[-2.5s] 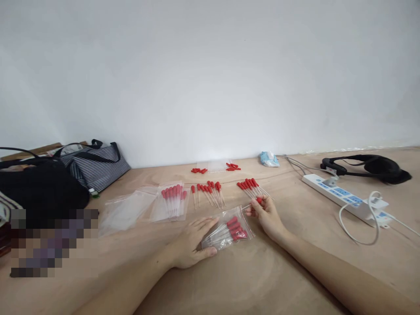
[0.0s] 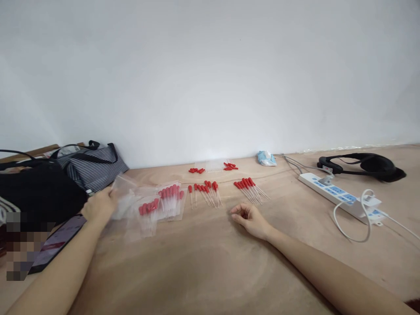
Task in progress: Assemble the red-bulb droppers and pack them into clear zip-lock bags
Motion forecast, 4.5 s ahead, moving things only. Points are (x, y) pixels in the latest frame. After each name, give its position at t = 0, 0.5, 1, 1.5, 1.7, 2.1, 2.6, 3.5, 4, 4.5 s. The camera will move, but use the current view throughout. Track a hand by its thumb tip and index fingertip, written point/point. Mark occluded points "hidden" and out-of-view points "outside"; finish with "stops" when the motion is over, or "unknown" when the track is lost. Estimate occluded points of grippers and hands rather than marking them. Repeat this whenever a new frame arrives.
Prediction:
clear zip-lock bag: (123, 192) (208, 236) (216, 233) (220, 232) (219, 230) (217, 231) (218, 230) (219, 235) (223, 235) (223, 235)
red-bulb dropper: (217, 190) (217, 189) (235, 192) (242, 203) (234, 216) (229, 231) (230, 230) (225, 236) (229, 239) (230, 239)
left hand: (125, 187)/(119, 191) (206, 223)/(206, 210) (211, 256)/(221, 236) (216, 254)/(226, 235) (215, 254)/(227, 236) (218, 254)/(232, 239) (219, 255)/(232, 242) (210, 255)/(218, 233) (208, 254)/(217, 239) (209, 254)/(218, 236)
right hand: (233, 217)/(232, 215) (214, 190)/(220, 184) (233, 190)/(236, 181) (242, 198)/(248, 194) (238, 209)/(243, 207) (235, 232)/(241, 229) (235, 230)/(243, 230) (234, 225)/(238, 228) unknown

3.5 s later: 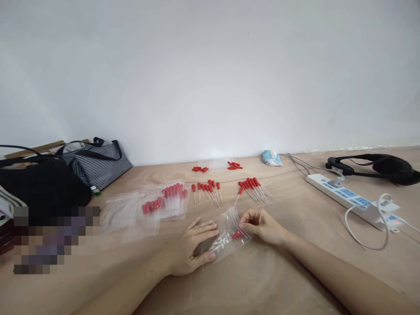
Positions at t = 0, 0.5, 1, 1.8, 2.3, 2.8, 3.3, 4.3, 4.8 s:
clear zip-lock bag: (223, 236) (227, 236) (227, 236) (229, 235) (229, 235) (228, 231) (225, 228) stops
red-bulb dropper: (238, 195) (239, 194) (241, 193) (267, 210) (266, 214) (260, 218) (234, 222) (230, 225) hidden
left hand: (214, 257)/(222, 234) (212, 256)/(221, 240) (213, 256)/(222, 237) (211, 254)/(223, 244) (211, 253)/(223, 242) (213, 251)/(223, 228) (214, 246)/(222, 221) (212, 243)/(220, 232) (210, 243)/(219, 233)

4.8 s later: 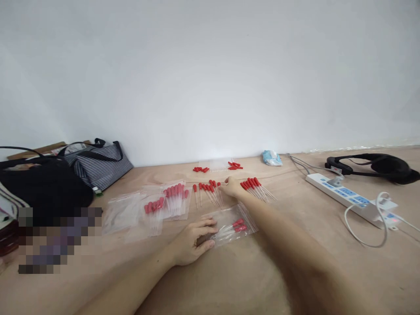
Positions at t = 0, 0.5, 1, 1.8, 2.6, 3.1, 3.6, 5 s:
red-bulb dropper: (220, 189) (222, 183) (262, 197) (236, 221) hidden hidden hidden hidden
red-bulb dropper: hidden hidden hidden (216, 189) (215, 188) (263, 194) (245, 211) hidden
left hand: (213, 243)/(221, 232) (213, 244)/(221, 233) (214, 244)/(222, 232) (213, 244)/(220, 222) (214, 245)/(222, 231) (214, 245)/(223, 230) (213, 244)/(220, 216) (213, 246)/(224, 231)
right hand: (221, 187)/(225, 184) (219, 186)/(220, 187) (261, 193)/(267, 187) (241, 217)/(243, 221) (212, 191)/(213, 188) (259, 192)/(267, 179) (246, 207)/(247, 204) (247, 204)/(248, 206)

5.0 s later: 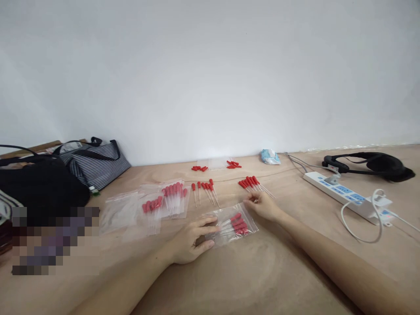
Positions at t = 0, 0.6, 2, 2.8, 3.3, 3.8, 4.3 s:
clear zip-lock bag: (229, 225) (229, 225) (230, 223) (194, 224) (159, 211) stops
clear zip-lock bag: hidden hidden hidden hidden (118, 213) (163, 220) (213, 226)
red-bulb dropper: (245, 187) (244, 186) (232, 216) hidden hidden hidden hidden
left hand: (211, 244)/(223, 229) (212, 244)/(223, 229) (212, 242)/(221, 220) (199, 212)/(192, 197) (151, 193)/(136, 191) unknown
right hand: (245, 202)/(246, 204) (247, 186)/(247, 187) (241, 205)/(241, 211) (233, 209)/(232, 203) (237, 211)/(237, 208) (237, 210)/(236, 209) (214, 192)/(218, 187)

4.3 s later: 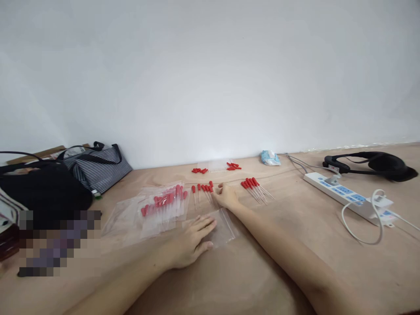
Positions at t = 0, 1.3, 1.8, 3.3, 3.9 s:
clear zip-lock bag: (213, 229) (222, 228) stops
red-bulb dropper: (213, 189) (253, 202) (235, 216) (230, 230) (229, 230)
red-bulb dropper: hidden (220, 195) (220, 195) (219, 195) (258, 197)
left hand: (212, 244)/(218, 224) (217, 242)/(225, 228) (218, 244)/(225, 220) (210, 246)/(218, 235) (209, 250)/(218, 235)
right hand: (214, 195)/(218, 189) (250, 199)/(256, 191) (240, 215)/(238, 211) (220, 197)/(221, 189) (257, 192)/(261, 186)

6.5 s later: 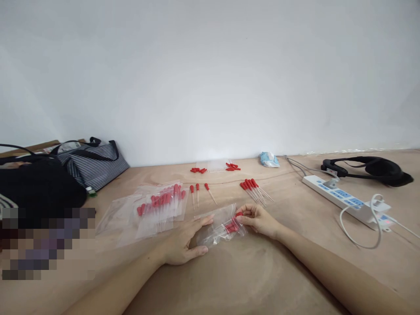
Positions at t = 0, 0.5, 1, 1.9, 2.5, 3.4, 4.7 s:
red-bulb dropper: (209, 192) (209, 192) (217, 197) (237, 210) hidden hidden hidden
red-bulb dropper: (198, 192) (198, 192) (198, 192) (198, 192) (198, 192) (227, 181) (222, 220)
left hand: (204, 251)/(212, 218) (206, 252)/(218, 234) stops
right hand: (236, 219)/(238, 217) (235, 200)/(236, 204) unknown

